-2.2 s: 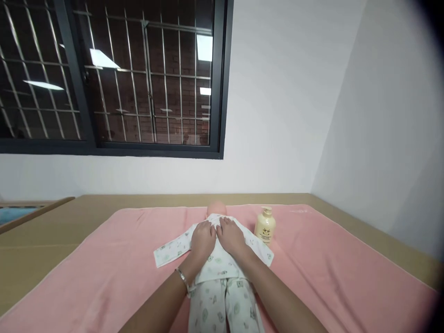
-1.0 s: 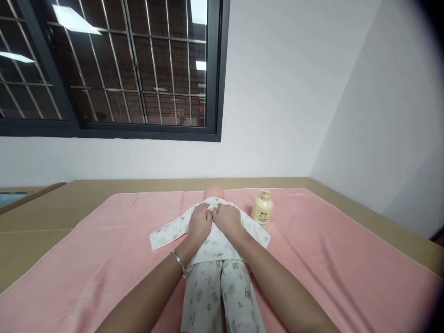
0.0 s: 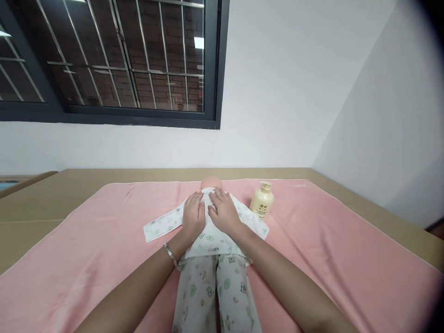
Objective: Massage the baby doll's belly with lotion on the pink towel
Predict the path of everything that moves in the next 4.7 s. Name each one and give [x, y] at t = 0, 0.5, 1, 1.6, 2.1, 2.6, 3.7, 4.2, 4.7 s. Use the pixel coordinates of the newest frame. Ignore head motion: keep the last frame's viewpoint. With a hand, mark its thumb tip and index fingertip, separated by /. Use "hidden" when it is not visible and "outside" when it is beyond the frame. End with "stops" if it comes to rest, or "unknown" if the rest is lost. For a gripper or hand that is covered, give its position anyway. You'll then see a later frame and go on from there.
left hand: [202, 202]/[205, 194] [201, 201]/[204, 194] [206, 207]/[203, 197] [236, 173]/[250, 176] [241, 182]/[255, 187] [205, 189]/[217, 189] unknown
right hand: [212, 205]/[209, 193] [212, 204]/[212, 191] [225, 216]/[211, 201] [266, 182]/[261, 174] [259, 179]/[257, 185] [254, 182]/[255, 180] [177, 312]/[174, 222] outside/[128, 275] [207, 260]/[210, 190]

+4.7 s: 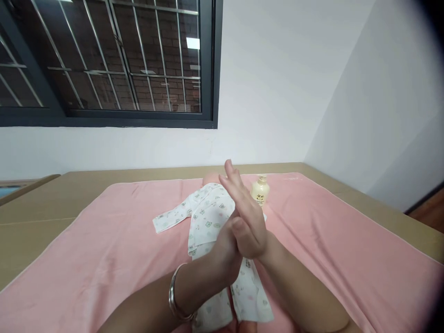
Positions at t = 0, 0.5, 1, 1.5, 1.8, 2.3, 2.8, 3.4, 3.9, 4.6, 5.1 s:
left hand: [239, 212]/[244, 202] [158, 175]/[195, 166] [202, 212]/[196, 179] unknown
right hand: [221, 219]/[220, 172] [168, 291]/[179, 216] [181, 262]/[174, 212] [218, 187]/[218, 170] [211, 202]/[209, 193] [215, 197]/[217, 190] [216, 199]/[214, 194] [216, 194]/[220, 194] [217, 193]/[217, 194] [217, 195]/[216, 188] [217, 197]/[217, 200]

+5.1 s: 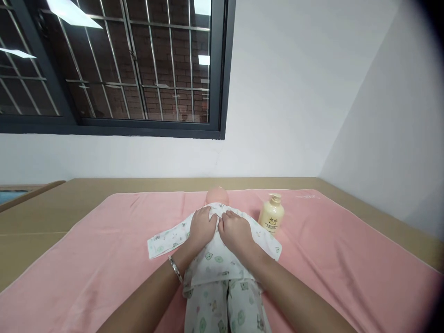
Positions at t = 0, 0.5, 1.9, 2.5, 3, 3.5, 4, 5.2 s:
left hand: [213, 214]/[213, 209] [214, 214]/[213, 207] [213, 216]/[216, 217] [210, 209]/[213, 212] [211, 212]/[212, 208] [211, 212]/[212, 207] [212, 213]/[212, 213] [213, 214]/[212, 209]
right hand: [222, 218]/[222, 220] [222, 216]/[222, 207] [223, 216]/[223, 207] [222, 220]/[221, 224] [224, 216]/[222, 213] [223, 217]/[224, 209] stops

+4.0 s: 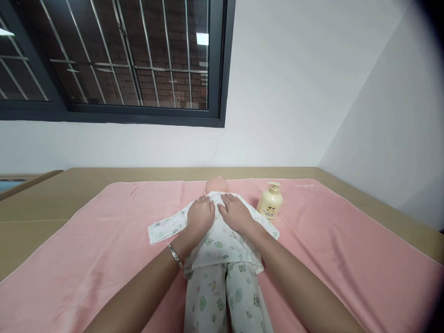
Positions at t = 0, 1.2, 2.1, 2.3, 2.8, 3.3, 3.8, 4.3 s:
right hand: [220, 204]/[220, 198] [219, 203]/[221, 197] [220, 208]/[224, 202] [221, 209]/[224, 201] [221, 208]/[220, 199] [221, 209]/[221, 211] [221, 206]/[220, 198] [219, 210]/[223, 198]

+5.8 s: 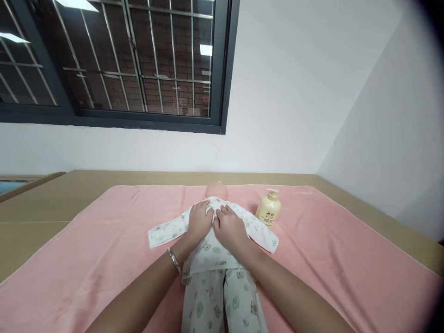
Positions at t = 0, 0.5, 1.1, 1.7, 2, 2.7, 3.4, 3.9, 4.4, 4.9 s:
right hand: [218, 216]/[215, 212] [220, 210]/[219, 201] [220, 210]/[219, 201] [220, 210]/[220, 201] [220, 211]/[219, 201] [219, 211]/[220, 201] [219, 211]/[220, 201] [218, 216]/[216, 206] [218, 214]/[217, 207] [220, 210]/[220, 199]

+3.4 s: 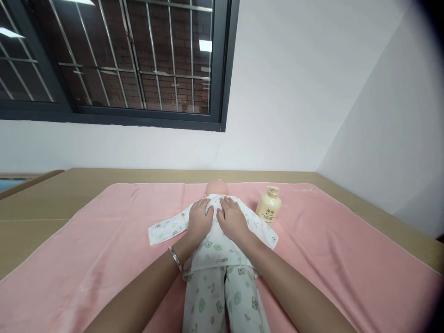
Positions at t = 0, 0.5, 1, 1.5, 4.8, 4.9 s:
baby doll in white patterned pajamas: [219, 248] [218, 248] [218, 247] [219, 248] [222, 240] [224, 243]
left hand: [210, 206]/[212, 200] [211, 206]/[211, 206] [209, 208]/[210, 203] [210, 207]/[210, 200] [216, 206]/[214, 195] [230, 203]/[229, 192]

